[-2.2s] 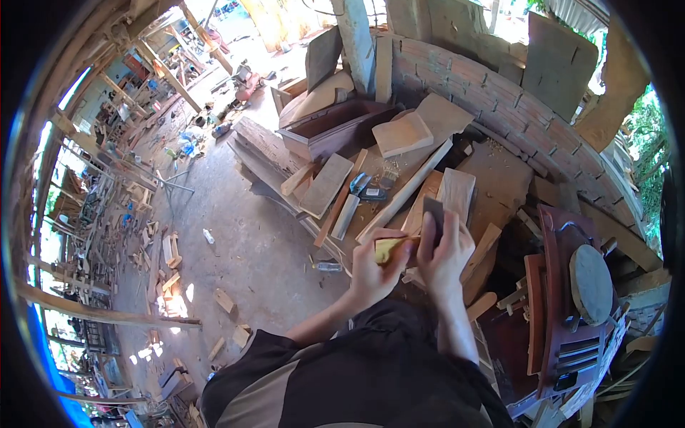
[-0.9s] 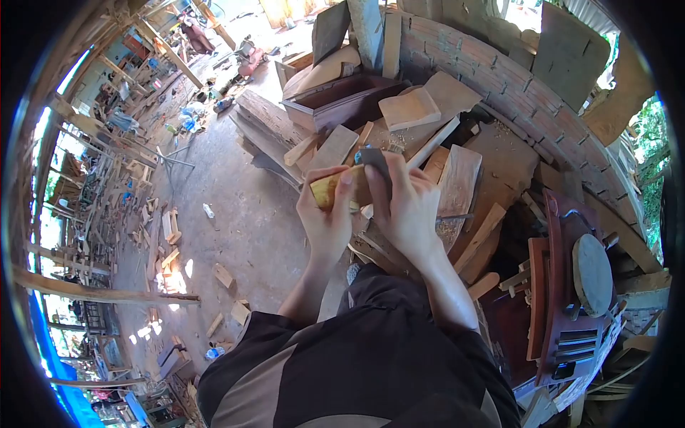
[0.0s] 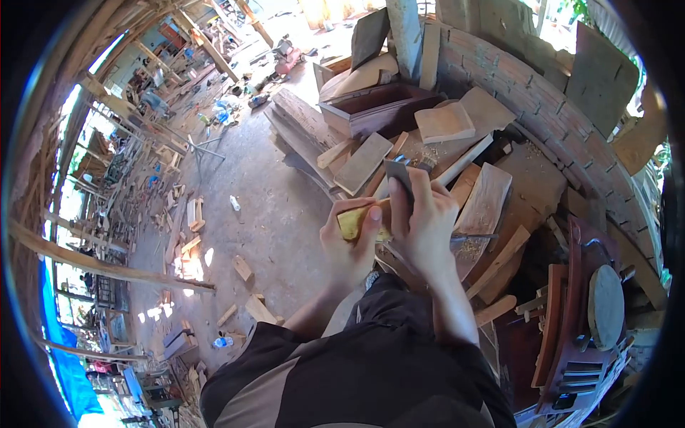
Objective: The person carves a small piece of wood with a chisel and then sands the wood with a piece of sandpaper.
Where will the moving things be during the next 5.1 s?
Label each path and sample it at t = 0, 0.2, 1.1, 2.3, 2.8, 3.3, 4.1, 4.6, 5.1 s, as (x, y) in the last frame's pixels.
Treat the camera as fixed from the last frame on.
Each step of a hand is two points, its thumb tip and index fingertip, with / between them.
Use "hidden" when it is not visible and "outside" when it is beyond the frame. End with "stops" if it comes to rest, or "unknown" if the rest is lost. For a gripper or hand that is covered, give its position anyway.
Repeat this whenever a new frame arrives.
small yellow carved wood block: (362, 221) (352, 220) (381, 205) (389, 200) (386, 204) (383, 212) (394, 212) (394, 199) (354, 165)
dark folded sandpaper: (399, 185) (393, 195) (424, 191) (442, 185) (426, 187) (423, 187) (432, 184) (435, 181) (462, 195)
left hand: (375, 208)/(366, 199) (353, 199)/(347, 192) (398, 192)/(394, 188) (395, 185)/(389, 181) (397, 189)/(391, 186) (393, 198)/(386, 193) (399, 196)/(395, 191) (399, 181)/(397, 178) (342, 151)/(344, 147)
right hand: (394, 187)/(397, 176) (380, 197)/(383, 189) (423, 184)/(426, 178) (437, 174)/(446, 173) (424, 183)/(431, 187) (421, 180)/(424, 176) (429, 181)/(434, 177) (434, 172)/(438, 173) (465, 185)/(468, 189)

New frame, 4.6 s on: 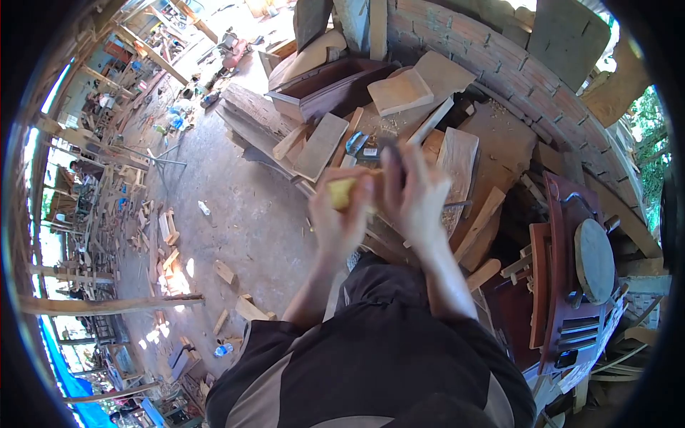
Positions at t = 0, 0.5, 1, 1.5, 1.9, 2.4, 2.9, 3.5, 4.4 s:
small yellow carved wood block: (349, 190) (298, 163) (316, 176) (319, 184) (312, 191) (304, 214) (226, 261) (216, 280) (240, 281)
dark folded sandpaper: (391, 165) (424, 174) (395, 186) (387, 186) (356, 170) (331, 176) (248, 238) (227, 252) (236, 238)
left hand: (350, 171)/(348, 166) (281, 151)/(285, 144) (302, 164)/(307, 157) (314, 171)/(312, 165) (316, 176)/(311, 171) (304, 202)/(300, 195) (222, 250)/(220, 243) (211, 273)/(213, 264) (236, 274)/(236, 266)
right hand: (388, 155)/(393, 155) (425, 162)/(430, 166) (391, 175)/(401, 171) (380, 175)/(393, 167) (349, 166)/(360, 157) (323, 164)/(326, 160) (238, 226)/(241, 219) (216, 246)/(217, 240) (225, 235)/(226, 230)

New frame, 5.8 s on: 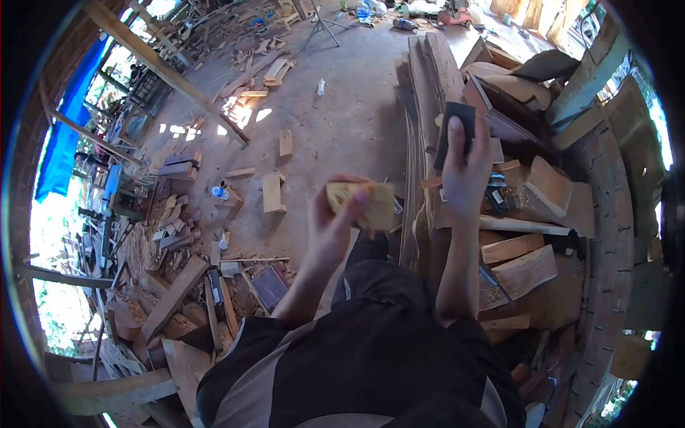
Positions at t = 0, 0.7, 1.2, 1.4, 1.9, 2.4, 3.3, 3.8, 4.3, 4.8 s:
small yellow carved wood block: (362, 204) (343, 192) (332, 193) (358, 206) (362, 205) (362, 185) (373, 179) (349, 165) (385, 191) (372, 187)
dark folded sandpaper: (455, 136) (395, 185) (370, 201) (390, 171) (393, 174) (395, 164) (407, 160) (386, 179) (422, 158) (409, 179)
left hand: (368, 196)/(370, 186) (340, 178)/(343, 175) (337, 181)/(333, 173) (364, 198)/(359, 187) (371, 202)/(363, 189) (373, 183)/(363, 173) (376, 175)/(364, 163) (362, 164)/(350, 150) (396, 187)/(387, 172) (383, 186)/(375, 173)
right hand: (451, 120)/(454, 120) (391, 172)/(393, 168) (369, 189)/(368, 176) (386, 162)/(385, 147) (387, 169)/(389, 159) (390, 158)/(392, 146) (400, 147)/(398, 138) (388, 166)/(385, 159) (418, 154)/(418, 154) (403, 170)/(406, 167)

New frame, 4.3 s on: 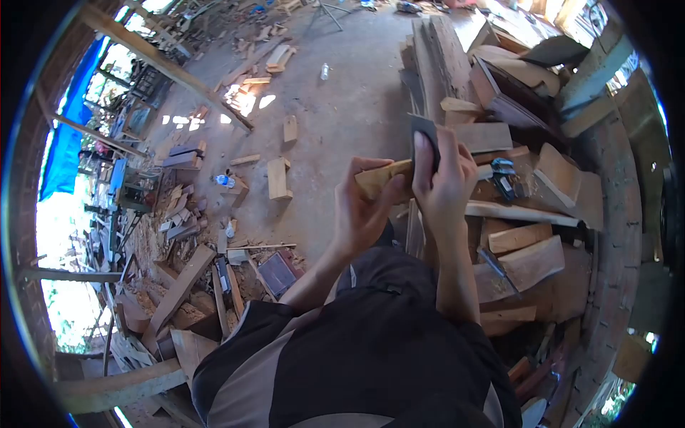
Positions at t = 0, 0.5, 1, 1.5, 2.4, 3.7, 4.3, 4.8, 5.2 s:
small yellow carved wood block: (385, 180) (371, 176) (395, 203) (376, 202) (376, 182) (361, 194) (346, 184) (356, 180) (359, 170)
dark folded sandpaper: (424, 146) (410, 167) (436, 162) (414, 195) (426, 179) (406, 171) (379, 179) (385, 147) (406, 139)
left hand: (397, 176)/(387, 160) (382, 175)/(375, 161) (391, 199)/(384, 185) (361, 179)/(363, 173) (346, 180)/(362, 162) (358, 186)/(366, 180) (346, 179)/(347, 166) (353, 174)/(350, 158) (335, 155)/(359, 154)
right hand: (420, 141)/(420, 141) (403, 158)/(407, 155) (436, 149)/(428, 149) (385, 202)/(401, 184) (397, 185)/(406, 165) (399, 148)/(392, 148) (369, 169)/(381, 172) (374, 140)/(383, 143) (407, 111)/(403, 121)

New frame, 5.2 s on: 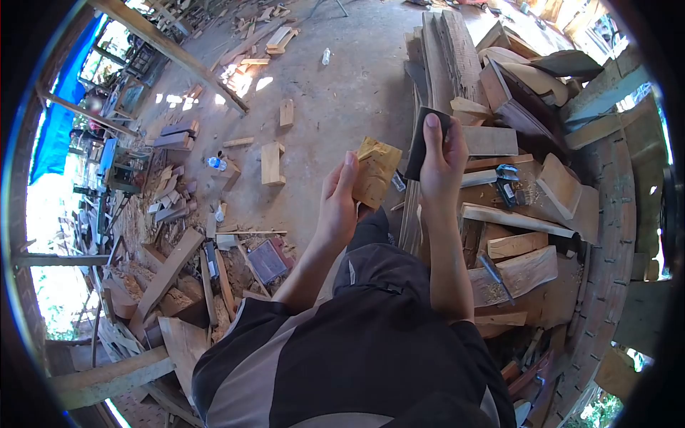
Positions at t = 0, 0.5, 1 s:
small yellow carved wood block: (374, 172) (354, 157) (345, 156)
dark folded sandpaper: (428, 144) (402, 162) (381, 165)
left hand: (349, 155)/(373, 155) (324, 148)/(350, 138) (295, 156)/(338, 135)
right hand: (433, 116)/(425, 125) (396, 148)/(396, 143) (376, 166)/(375, 152)

